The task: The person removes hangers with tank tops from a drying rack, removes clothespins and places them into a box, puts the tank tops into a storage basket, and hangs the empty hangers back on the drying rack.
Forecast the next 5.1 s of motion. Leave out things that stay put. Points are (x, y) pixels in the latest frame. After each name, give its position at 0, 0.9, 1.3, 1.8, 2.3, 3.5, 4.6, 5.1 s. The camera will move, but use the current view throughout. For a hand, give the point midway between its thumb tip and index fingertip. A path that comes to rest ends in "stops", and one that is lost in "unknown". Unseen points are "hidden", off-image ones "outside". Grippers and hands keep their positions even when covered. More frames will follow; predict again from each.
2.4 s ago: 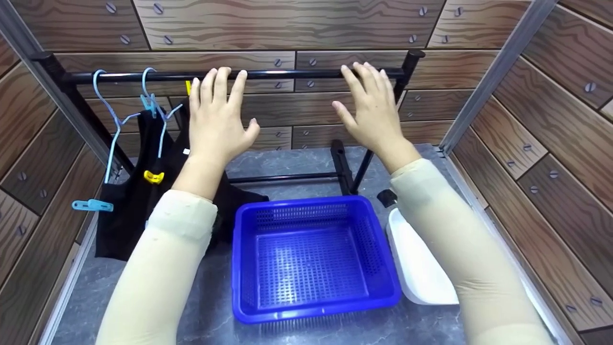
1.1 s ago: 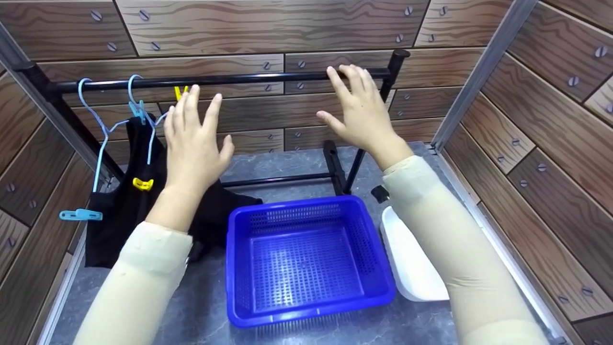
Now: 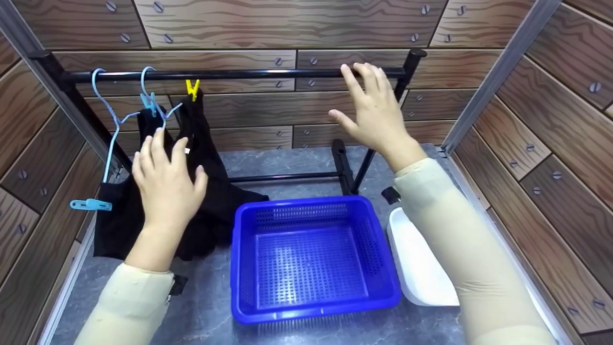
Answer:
light blue hanger: (164, 122) (164, 122) (164, 122) (165, 123) (163, 123) (174, 108) (216, 116) (235, 126)
black tank top: (211, 201) (211, 201) (211, 201) (200, 189) (198, 190) (206, 183) (214, 187) (222, 187)
yellow clothespin: (193, 89) (193, 89) (193, 89) (191, 89) (191, 90) (214, 75) (274, 87) (294, 96)
yellow clothespin: (153, 176) (153, 176) (153, 176) (152, 177) (148, 177) (148, 167) (169, 172) (182, 177)
left hand: (205, 158) (175, 170) (163, 173) (169, 182) (171, 193) (172, 187) (190, 194) (199, 197)

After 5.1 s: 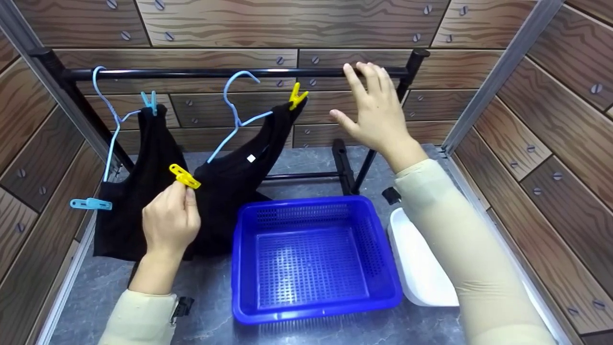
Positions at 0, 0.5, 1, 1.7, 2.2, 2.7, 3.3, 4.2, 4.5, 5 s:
light blue hanger: (238, 126) (256, 135) (278, 141) (305, 163) (309, 179) (310, 186) stops
black tank top: (230, 187) (242, 187) (253, 189) (268, 197) (275, 204) (278, 207) stops
yellow clothespin: (297, 96) (316, 106) (339, 110) (358, 139) (371, 158) (368, 173) (366, 186) stops
yellow clothespin: (185, 176) (199, 180) (219, 182) (242, 199) (251, 213) (254, 215) (259, 213) stops
left hand: (201, 197) (213, 201) (231, 203) (251, 216) (261, 230) stops

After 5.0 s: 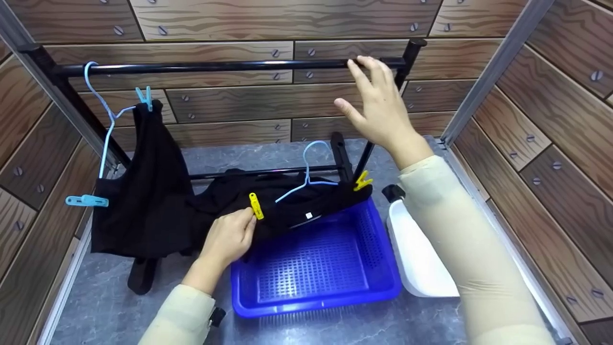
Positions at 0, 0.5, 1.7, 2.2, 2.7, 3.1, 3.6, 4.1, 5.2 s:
right hand: (351, 89) (355, 102) (363, 134) (363, 150) (365, 160) (363, 169) (362, 180) (365, 185) (368, 184)

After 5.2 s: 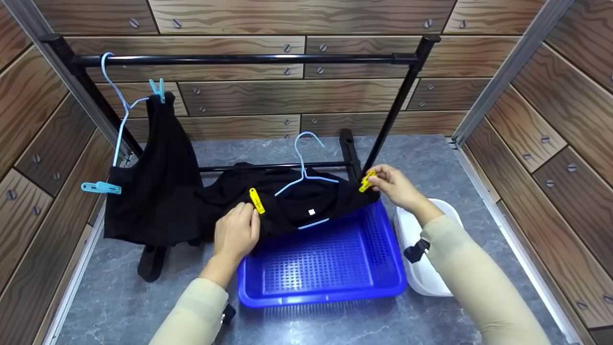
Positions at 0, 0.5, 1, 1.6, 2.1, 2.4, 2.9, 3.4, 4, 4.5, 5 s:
yellow clothespin: (367, 182) (367, 181) (369, 178) (375, 176) (384, 175) (393, 179) (409, 190) (413, 202) (410, 217) (412, 224) (412, 228)
right hand: (376, 182) (377, 179) (380, 176) (385, 175) (392, 174) (400, 178) (414, 189) (416, 202) (411, 219) (413, 227) (414, 232)

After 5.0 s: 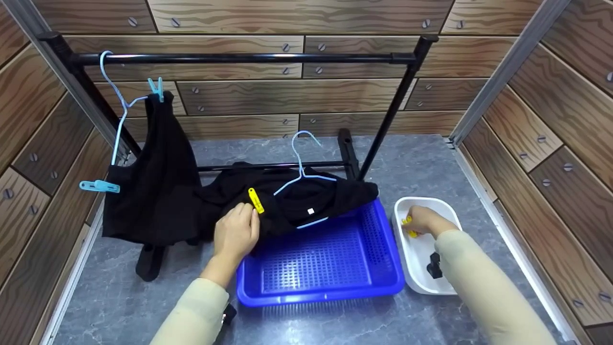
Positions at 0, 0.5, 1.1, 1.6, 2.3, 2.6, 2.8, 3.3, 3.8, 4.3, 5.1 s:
light blue hanger: (302, 175) (302, 175) (302, 175) (302, 175) (302, 175) (302, 176) (302, 176) (302, 176) (301, 175) (302, 175) (297, 160)
right hand: (412, 231) (413, 231) (414, 231) (418, 228) (418, 211) (416, 204) (412, 199) (391, 189) (367, 184) (335, 186) (297, 189)

